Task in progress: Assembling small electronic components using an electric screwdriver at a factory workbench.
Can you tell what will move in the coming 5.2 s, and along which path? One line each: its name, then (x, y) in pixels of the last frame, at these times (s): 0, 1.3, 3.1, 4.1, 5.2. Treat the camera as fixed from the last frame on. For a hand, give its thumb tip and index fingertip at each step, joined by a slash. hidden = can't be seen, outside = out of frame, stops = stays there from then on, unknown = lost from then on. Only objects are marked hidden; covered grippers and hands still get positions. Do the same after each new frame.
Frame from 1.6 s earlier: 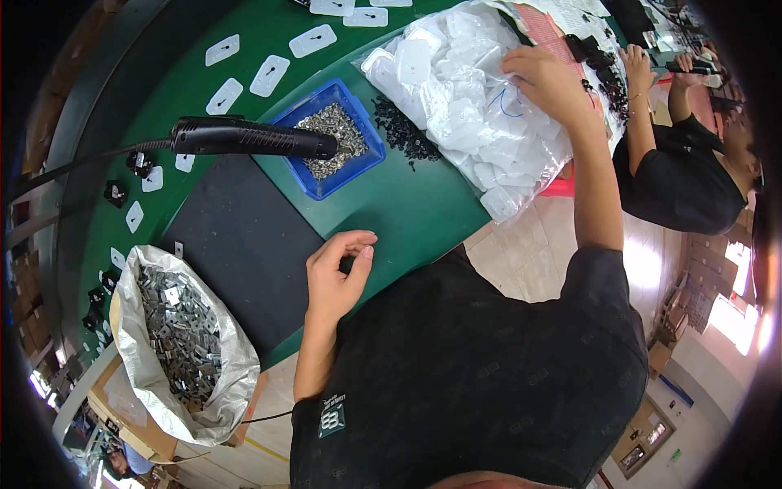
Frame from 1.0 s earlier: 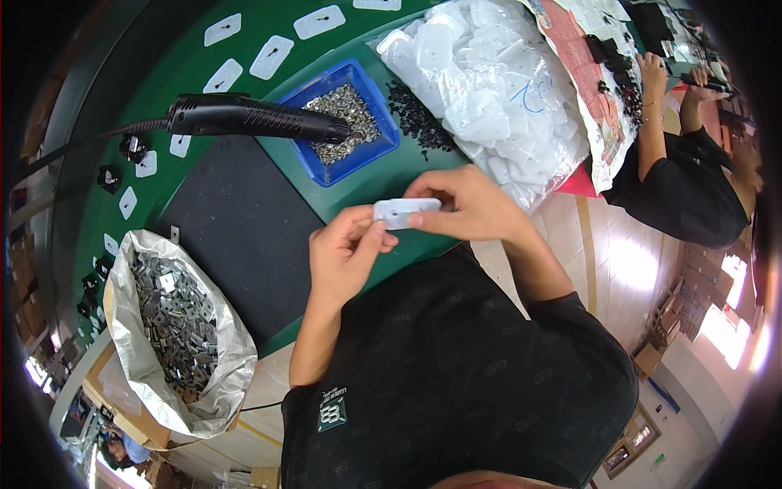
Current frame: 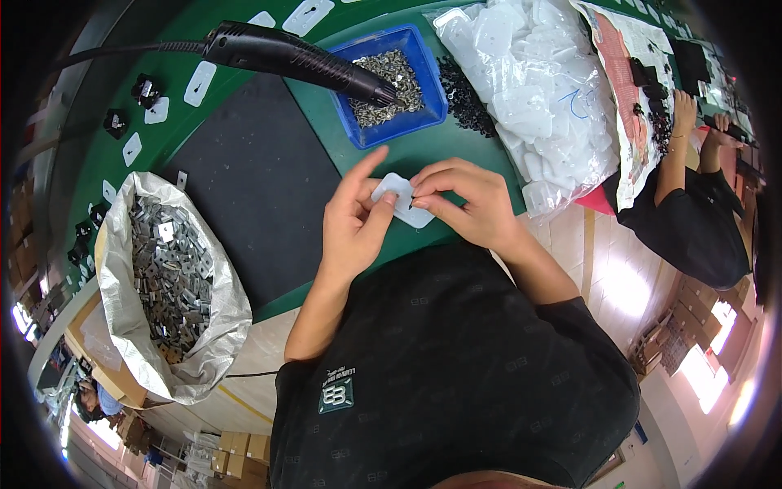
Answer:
white plastic cover plate: (402, 200) (387, 188) (403, 189) hidden hidden
white plastic cover plate: hidden hidden hidden (579, 11) (392, 206)
small black plastic button: (412, 202) (397, 184) hidden hidden hidden
left hand: (392, 197)/(391, 165) (388, 195)/(385, 187) (400, 193)/(400, 187) (379, 202)/(383, 189) (387, 210)/(390, 197)
right hand: (417, 202)/(420, 191) (409, 192)/(414, 184) (419, 193)/(416, 176) (565, 37)/(566, 30) (460, 124)/(464, 117)

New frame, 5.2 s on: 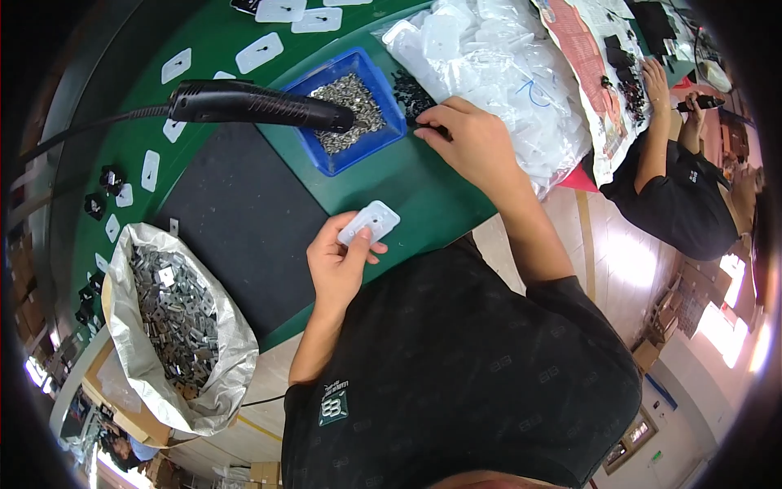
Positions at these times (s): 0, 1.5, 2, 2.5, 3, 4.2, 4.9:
white plastic cover plate: (369, 225) (367, 208) (365, 209) (366, 214) (364, 204) (352, 213) (349, 199)
left hand: (365, 230)/(367, 217) (372, 216)/(371, 204) (365, 216)/(367, 202) (364, 218)/(365, 208) (361, 207)/(363, 200) (346, 209)/(344, 215) (356, 200)/(355, 197)
right hand: (421, 135)/(425, 128) (392, 211)/(396, 204) (375, 213)/(374, 185) (376, 217)/(373, 198) (380, 206)/(370, 185) outside (367, 189)/(354, 173)

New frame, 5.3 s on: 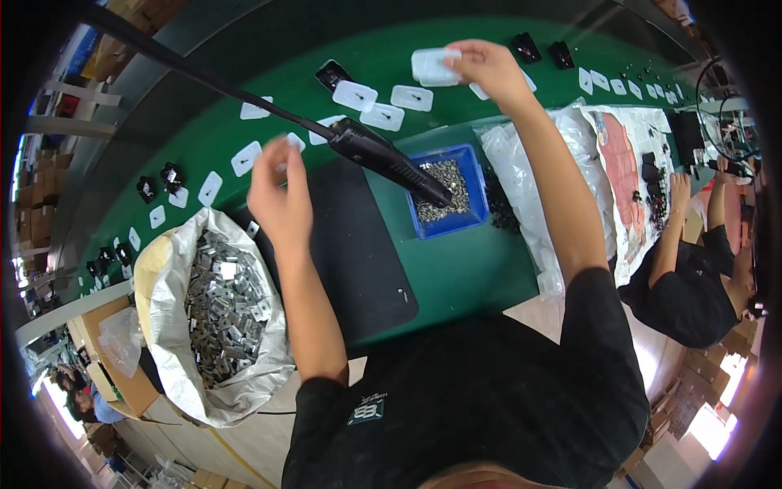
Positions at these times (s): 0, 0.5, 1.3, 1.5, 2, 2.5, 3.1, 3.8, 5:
black electric screwdriver: (389, 161) (389, 161) (567, 186) (563, 193) (527, 177) (540, 186) (528, 186) (554, 199) (533, 259)
white plastic cover plate: (436, 66) (409, 55) stops
black electronic housing with wires: (332, 76) (316, 95) (354, 247) stops
small metal bracket: (252, 229) hidden hidden hidden (290, 231) (338, 255) (348, 240) stops
left hand: (296, 158)/(282, 136) (300, 101)/(308, 79) (270, 226)/(265, 212) (254, 233)/(244, 229) (292, 236)/(280, 230) (338, 264)/(329, 258) (344, 241)/(329, 227) (452, 230)/(447, 209) (421, 290)/(421, 280)
right hand: (445, 62)/(446, 51) (390, 130)/(376, 91) (548, 184)/(562, 135) (550, 190)/(571, 142) (490, 172)/(512, 139) (519, 180)/(535, 137) (509, 185)/(519, 140) (555, 200)/(571, 147) (573, 291)/(579, 219)

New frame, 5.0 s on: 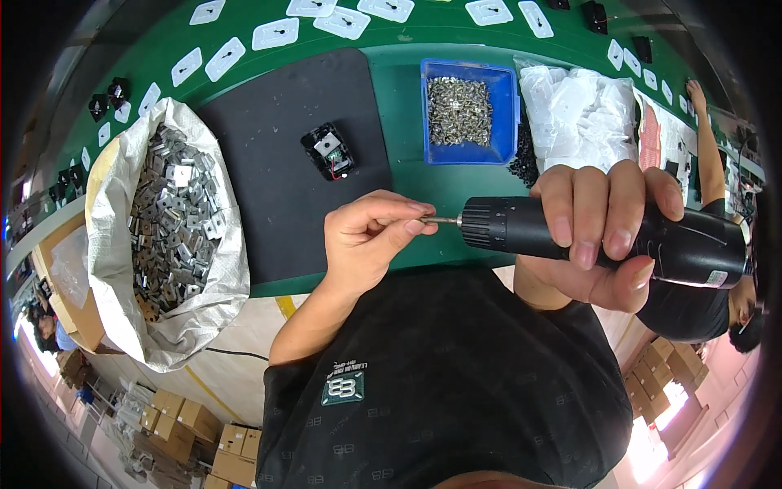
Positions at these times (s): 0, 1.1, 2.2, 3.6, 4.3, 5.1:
black electric screwdriver: (605, 236) (513, 222) (400, 139) (637, 158) (598, 135) (602, 157)
black electronic housing with wires: (329, 152) (329, 152) (341, 149) outside stops
black electronic housing with wires: (557, 2) (557, 2) hidden outside (322, 164) (314, 166)
small metal bracket: (326, 144) (326, 144) (341, 140) outside stops
left hand: (413, 224)/(417, 212) (378, 220)/(375, 206) (359, 171)/(334, 118) (529, 5)/outside (339, 196)/(312, 133) (292, 185)/(280, 180)
right hand: (640, 298)/(682, 211) (566, 311)/(620, 152) (340, 141)/(368, 94) (628, 173)/(654, 123) (580, 118)/(606, 89) (601, 153)/(621, 104)

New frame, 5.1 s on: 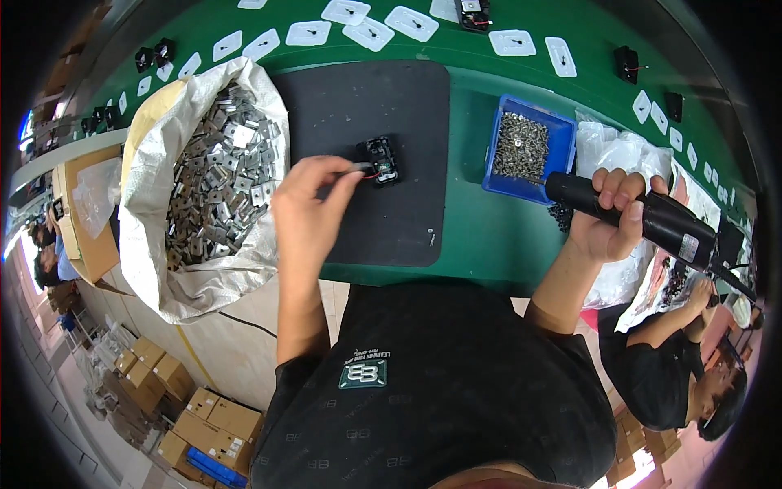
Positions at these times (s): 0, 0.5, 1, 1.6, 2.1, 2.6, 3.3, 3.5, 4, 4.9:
black electric screwdriver: (633, 215) (628, 197) (637, 211) (634, 218) (639, 271) (626, 305) (593, 315) (582, 308) (489, 177) (500, 194)
small metal bracket: (362, 166) (372, 161) (381, 157) (379, 153) (385, 151) (385, 151) (385, 151) (385, 151) (397, 153) (393, 159)
left hand: (353, 173)/(343, 166) (371, 165)/(365, 142) (378, 164)/(368, 153) (380, 159)/(368, 144) (470, 221)/(483, 186) (457, 244)/(475, 234) (428, 250)/(449, 240) (424, 248)/(449, 231) (401, 184)/(386, 125) (394, 173)/(388, 138)
right hand: (633, 211)/(658, 172) (607, 173)/(639, 151) (638, 202)/(669, 176) (631, 212)/(665, 181) (661, 319)/(696, 268) (643, 381)/(690, 331) (605, 402)/(664, 354) (586, 395)/(648, 359) (455, 177)/(507, 124) (495, 217)/(545, 156)

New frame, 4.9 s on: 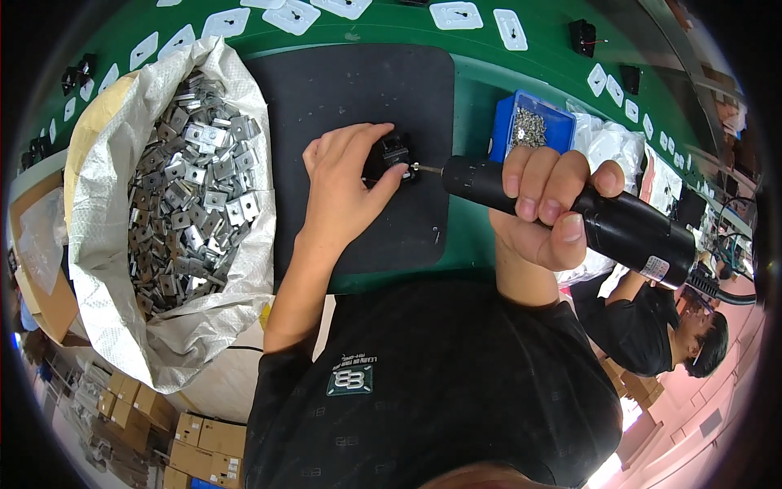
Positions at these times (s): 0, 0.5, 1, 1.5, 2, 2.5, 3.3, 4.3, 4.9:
black electric screwdriver: (572, 210) (559, 202) (542, 193) (539, 197) (537, 200) (669, 276) (642, 194) (638, 228) (646, 246)
black electronic housing with wires: (391, 159) (393, 166) (395, 167) (397, 167) (401, 163) (436, 100) hidden (545, 3) (545, 3)
small metal bracket: (395, 154) (393, 160) (395, 160) (400, 156) (402, 152) (432, 88) hidden outside hidden
left hand: (395, 168)/(389, 131) (404, 197)/(388, 125) (407, 194)/(398, 134) (408, 194)/(401, 135) (409, 191)/(407, 134) (424, 119)/(420, 52) (553, 33)/(571, 7) (219, 147)/(207, 121) (257, 155)/(241, 146)
right hand: (569, 233)/(611, 178) (528, 209)/(573, 164) (499, 192)/(551, 152) (491, 193)/(539, 160) (463, 190)/(512, 166) (647, 329)/(720, 267) (629, 178)/(656, 169) (640, 234)/(667, 204) (647, 265)/(678, 233)

